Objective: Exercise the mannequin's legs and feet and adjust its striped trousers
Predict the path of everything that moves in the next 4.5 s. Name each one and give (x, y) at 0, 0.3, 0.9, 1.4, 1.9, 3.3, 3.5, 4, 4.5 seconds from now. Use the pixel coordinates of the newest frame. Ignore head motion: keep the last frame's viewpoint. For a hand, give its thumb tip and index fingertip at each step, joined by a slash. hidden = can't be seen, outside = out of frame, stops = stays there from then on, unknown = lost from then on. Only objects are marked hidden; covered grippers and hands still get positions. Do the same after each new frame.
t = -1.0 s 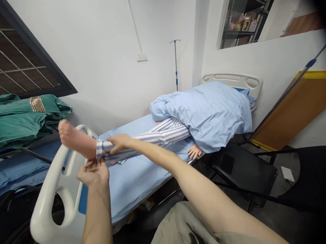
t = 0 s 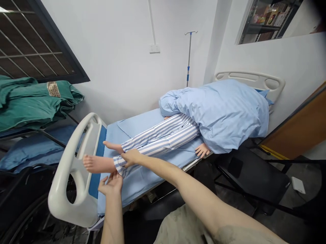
mannequin leg in striped trousers: (153, 149) (160, 159) (153, 145) (151, 111) (151, 132) (162, 154) stops
left hand: (111, 175)/(110, 172) (122, 185)/(123, 182) (109, 173)/(111, 165) (116, 110)/(117, 96) (100, 146)/(105, 137) (124, 174)/(123, 173) (125, 176)/(125, 176) (128, 159)/(127, 157) (129, 148)/(130, 143)
right hand: (126, 167)/(124, 160) (133, 179)/(132, 172) (124, 162)/(124, 154) (135, 99)/(135, 96) (120, 136)/(120, 128) (131, 170)/(130, 164) (132, 170)/(130, 165) (135, 154)/(137, 151) (150, 139)/(151, 141)

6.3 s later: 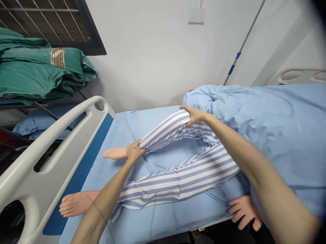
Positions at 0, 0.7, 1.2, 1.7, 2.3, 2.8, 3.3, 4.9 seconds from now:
mannequin leg in striped trousers: (172, 126) (163, 144) (162, 144) (173, 125) (168, 132) (164, 145) (172, 128) (163, 147)
right hand: (186, 127)/(179, 109) (175, 146)/(170, 135) (175, 145)/(170, 134) (186, 126)/(180, 111) (181, 134)/(175, 120) (176, 148)/(169, 137) (186, 129)/(178, 115) (174, 149)/(168, 139)

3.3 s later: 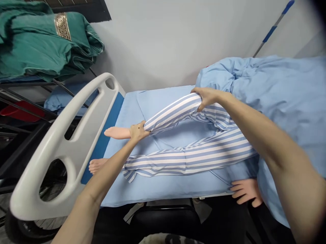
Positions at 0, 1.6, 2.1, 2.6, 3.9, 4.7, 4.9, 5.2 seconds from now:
mannequin leg in striped trousers: (182, 109) (172, 128) (172, 131) (174, 129) stops
left hand: (148, 132)/(146, 124) (140, 139)/(141, 133) (129, 140)/(134, 134) unknown
right hand: (197, 111)/(190, 94) (182, 130)/(176, 121) (180, 136)/(179, 126) (187, 170)/(183, 151) (186, 169)/(184, 150) (189, 169)/(184, 150) (191, 170)/(182, 151) (187, 168)/(179, 152)

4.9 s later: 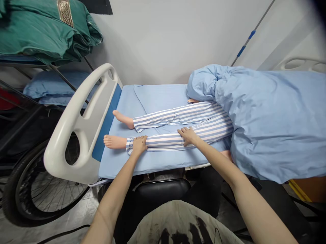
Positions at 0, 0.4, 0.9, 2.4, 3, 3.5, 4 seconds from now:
mannequin leg in striped trousers: (176, 141) (174, 141) (174, 140) (181, 130) (174, 137) (177, 133) (181, 129)
left hand: (145, 145)/(147, 138) (145, 145)/(147, 138) (144, 145)/(147, 138) (152, 140)/(154, 128) (142, 143)/(145, 135) (147, 143)/(148, 131) (149, 140)/(151, 127)
right hand: (184, 146)/(177, 132) (181, 145)/(175, 133) (183, 144)/(175, 133) (198, 137)/(191, 120) (185, 144)/(178, 130) (193, 140)/(185, 122) (198, 136)/(191, 117)

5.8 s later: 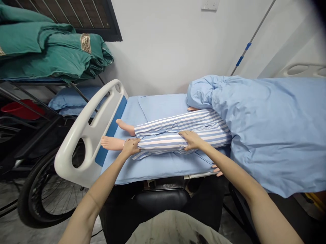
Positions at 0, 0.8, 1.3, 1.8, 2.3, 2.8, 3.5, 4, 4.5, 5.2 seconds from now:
mannequin leg in striped trousers: (173, 142) (173, 149) (176, 142) (177, 143) (175, 149) (174, 150) (171, 152) (166, 152) (170, 153) (170, 149)
left hand: (139, 149)/(141, 142) (137, 154)/(139, 150) (140, 151)/(142, 146) unknown
right hand: (184, 149)/(178, 135) (183, 152)/(177, 138) (191, 148)/(183, 129) (191, 148)/(184, 130) (186, 152)/(180, 139) (181, 152)/(178, 141) (175, 146)/(175, 147) (168, 145)/(167, 146) (178, 148)/(179, 143) (178, 140)/(179, 138)

